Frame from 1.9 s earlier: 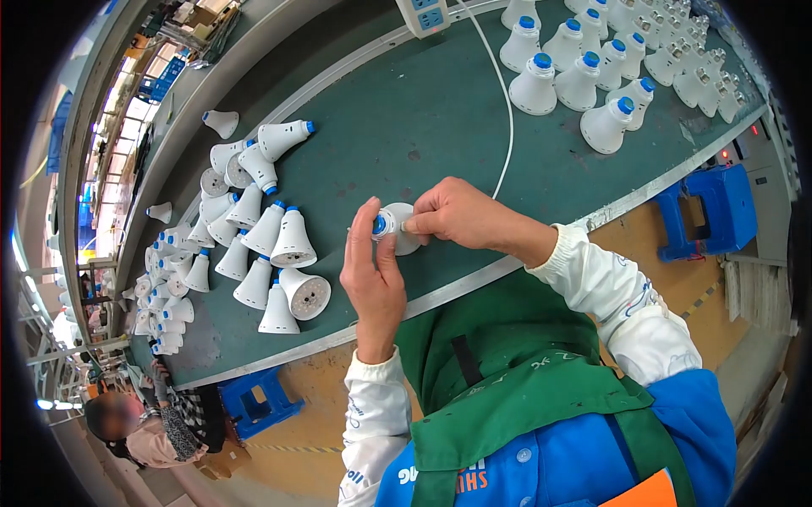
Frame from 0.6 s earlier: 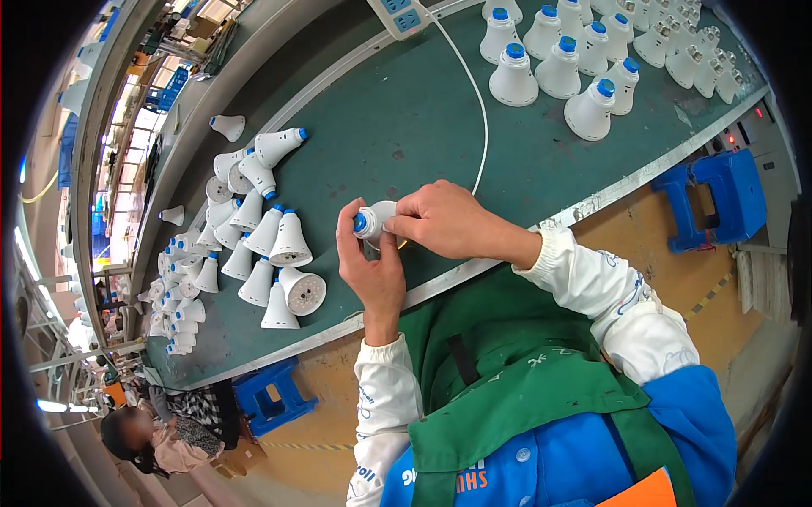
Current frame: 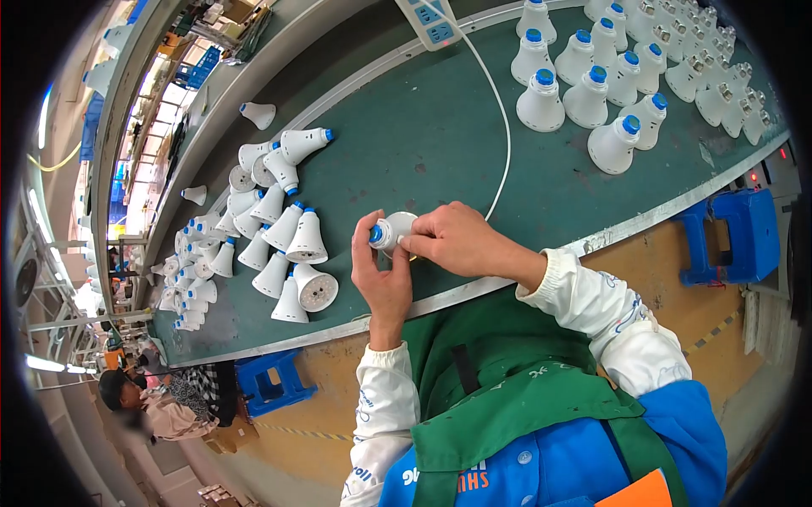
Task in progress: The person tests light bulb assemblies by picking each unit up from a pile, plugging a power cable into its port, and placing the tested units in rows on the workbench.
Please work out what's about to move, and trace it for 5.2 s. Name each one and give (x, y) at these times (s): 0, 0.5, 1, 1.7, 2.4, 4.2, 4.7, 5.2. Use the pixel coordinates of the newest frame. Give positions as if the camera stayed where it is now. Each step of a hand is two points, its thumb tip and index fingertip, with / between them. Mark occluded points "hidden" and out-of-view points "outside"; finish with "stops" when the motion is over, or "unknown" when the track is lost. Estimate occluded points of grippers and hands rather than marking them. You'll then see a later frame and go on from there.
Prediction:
white power cable: (506, 127) (515, 130) (516, 133) (517, 129) (508, 160) hidden hidden (499, 155)
white bulb with blue cap: (395, 233) (391, 230) (490, 96) stops
white bulb with blue cap: (303, 143) (303, 143) (303, 143) (371, 193) (393, 242) hidden hidden (392, 240)
left hand: (401, 240)/(372, 213) (395, 236)/(365, 208) (490, 108)/(462, 57) (389, 190)/(366, 159) (389, 237)/(374, 220) unknown
right hand: (407, 242)/(416, 245) (427, 252)/(446, 262) (464, 305)/(488, 303) (445, 240)/(458, 249) (415, 247)/(427, 257) unknown

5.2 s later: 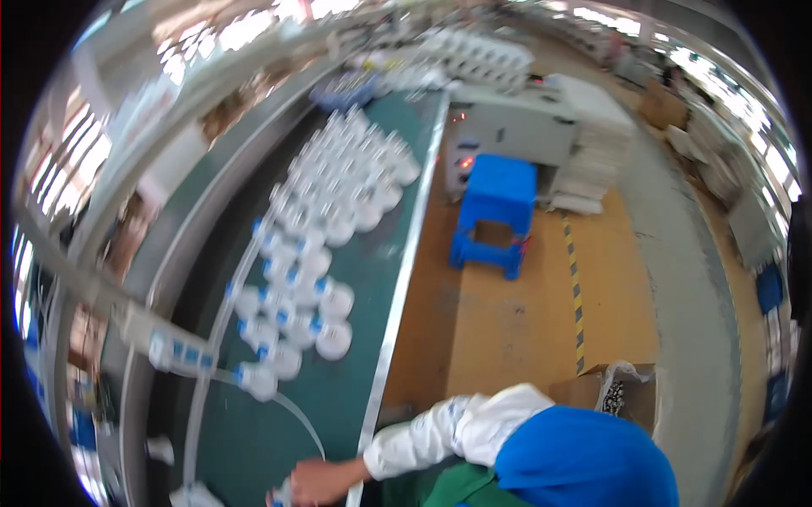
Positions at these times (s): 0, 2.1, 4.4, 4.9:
white power cable: (289, 406) (274, 404) (271, 440) (239, 444)
white bulb with blue cap: (282, 496) (302, 375) stops
left hand: (296, 492)/(270, 491) (160, 502)/(110, 437) unknown
right hand: (309, 502)/(311, 495) outside outside outside

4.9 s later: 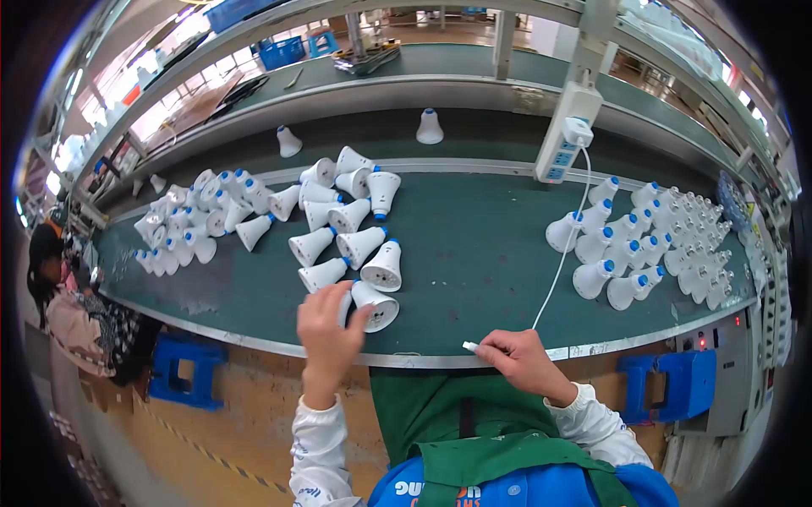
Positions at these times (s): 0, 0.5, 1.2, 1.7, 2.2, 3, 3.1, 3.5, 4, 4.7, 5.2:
white power cable: (566, 247) (568, 243) (585, 236) (580, 240) (576, 236) (575, 239) (575, 239) (573, 243) (584, 247) (581, 257) (572, 256)
white bulb with blue cap: (374, 305) (406, 312) (477, 294) (469, 293) (462, 291) (466, 293) (467, 293) (464, 292) (464, 293) (508, 236) (553, 204)
left hand: (368, 308)/(348, 285) (413, 338)/(409, 319) (480, 305)/(477, 273) (460, 290)/(466, 271) (457, 282)/(465, 272) (467, 300)/(469, 268) (467, 298)/(468, 269) (463, 297)/(466, 270) (468, 297)/(461, 270) (505, 240)/(510, 212) (524, 171)/(514, 140)
right hand: (479, 349)/(481, 350) (489, 317)/(487, 325) (508, 291)/(503, 295) (491, 294)/(488, 299) (476, 297)/(476, 305) (480, 295)/(482, 309) (480, 295)/(481, 308) (476, 298)/(476, 312) (511, 320)/(514, 333) (531, 345)/(538, 349) (532, 342)/(547, 349)

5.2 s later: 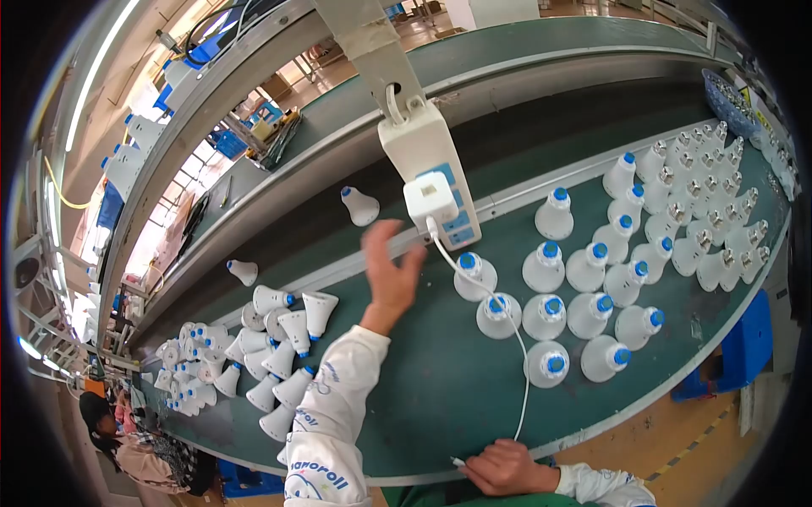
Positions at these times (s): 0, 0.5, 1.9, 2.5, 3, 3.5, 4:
white power cable: (518, 336) (519, 337) (501, 349) (498, 351) (492, 350) (515, 367) (524, 353)
white bulb with blue cap: (360, 207) (375, 235) (397, 415) (395, 417) stops
left hand: (419, 250)/(389, 220) (363, 230)/(348, 209) (386, 438)/(377, 413) (398, 439)/(375, 418) (397, 435)/(378, 414) stops
right hand: (463, 467)/(483, 471) (460, 463)/(481, 469) (402, 436)/(409, 438) (407, 440)/(416, 438) (404, 448)/(413, 448) (453, 460)/(467, 467) (462, 460)/(476, 467)

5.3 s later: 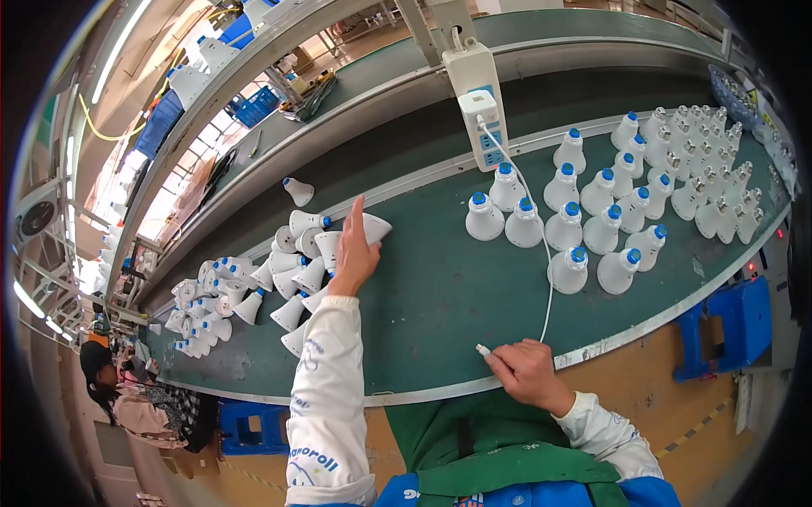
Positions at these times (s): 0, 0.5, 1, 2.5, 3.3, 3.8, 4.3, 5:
white power cable: (544, 238) (516, 235) (509, 237) (508, 241) (544, 244) (546, 245) (543, 255) (542, 242)
white bulb with blue cap: (369, 229) (414, 344) (405, 340) (409, 342) (412, 338) (412, 338) (515, 262) (515, 260)
white bulb with blue cap: (298, 191) (298, 191) (298, 191) (298, 191) (298, 191) (298, 191) (298, 191) (322, 178)
left hand: (374, 244)/(358, 203) (413, 352)/(405, 321) (399, 339)/(392, 321) (404, 354)/(393, 320) (414, 343)/(397, 321) (415, 342)/(396, 321) (519, 269)/(515, 239) (322, 169)/(298, 155)
right hand: (489, 358)/(500, 363) (442, 345)/(444, 346) (427, 350)/(433, 354) (427, 341)/(434, 341) (488, 349)/(497, 356) (487, 356)/(499, 363) (488, 361)/(502, 368) (482, 361)/(491, 364)

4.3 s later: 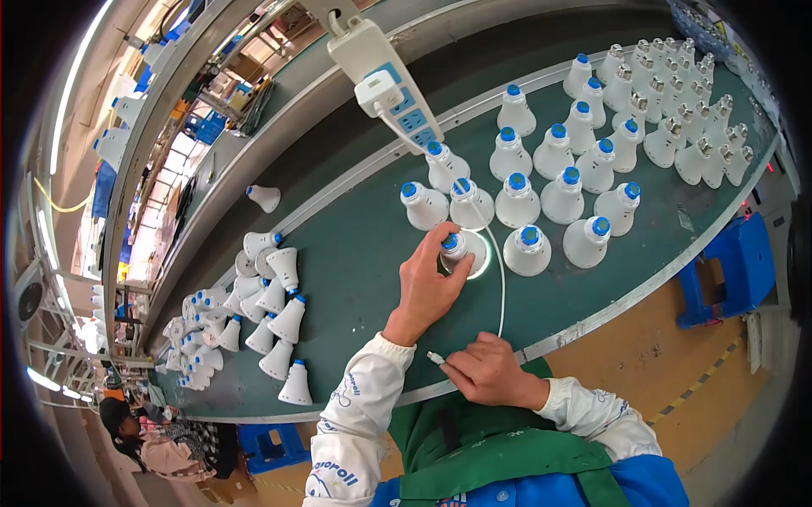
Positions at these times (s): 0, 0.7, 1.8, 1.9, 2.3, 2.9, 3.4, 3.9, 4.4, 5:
white power cable: (492, 238) (493, 221) (451, 243) (453, 246) (467, 249) (462, 238) (465, 231) (475, 238) (496, 239) (494, 235)
white bulb with blue cap: (264, 196) (273, 201) (404, 334) (404, 335) (400, 337) (403, 340) (400, 338) (399, 339) (393, 343) (388, 342)
left hand: (466, 260)/(454, 229) (265, 185)/(239, 178) (367, 354)/(355, 338) (364, 358)/(368, 342) (379, 356)/(365, 347) (376, 353)/(366, 343) (376, 359)/(359, 339) (392, 357)/(368, 340) (391, 357)/(366, 341) (392, 352)/(366, 333)
right hand: (447, 364)/(464, 370) (443, 363)/(452, 366) (426, 373)/(432, 370) (420, 370)/(426, 368) (399, 365)/(411, 366) (394, 359)/(403, 361) (398, 356)/(410, 359) (415, 365)/(427, 370) (447, 368)/(465, 374) (449, 372)/(468, 377)

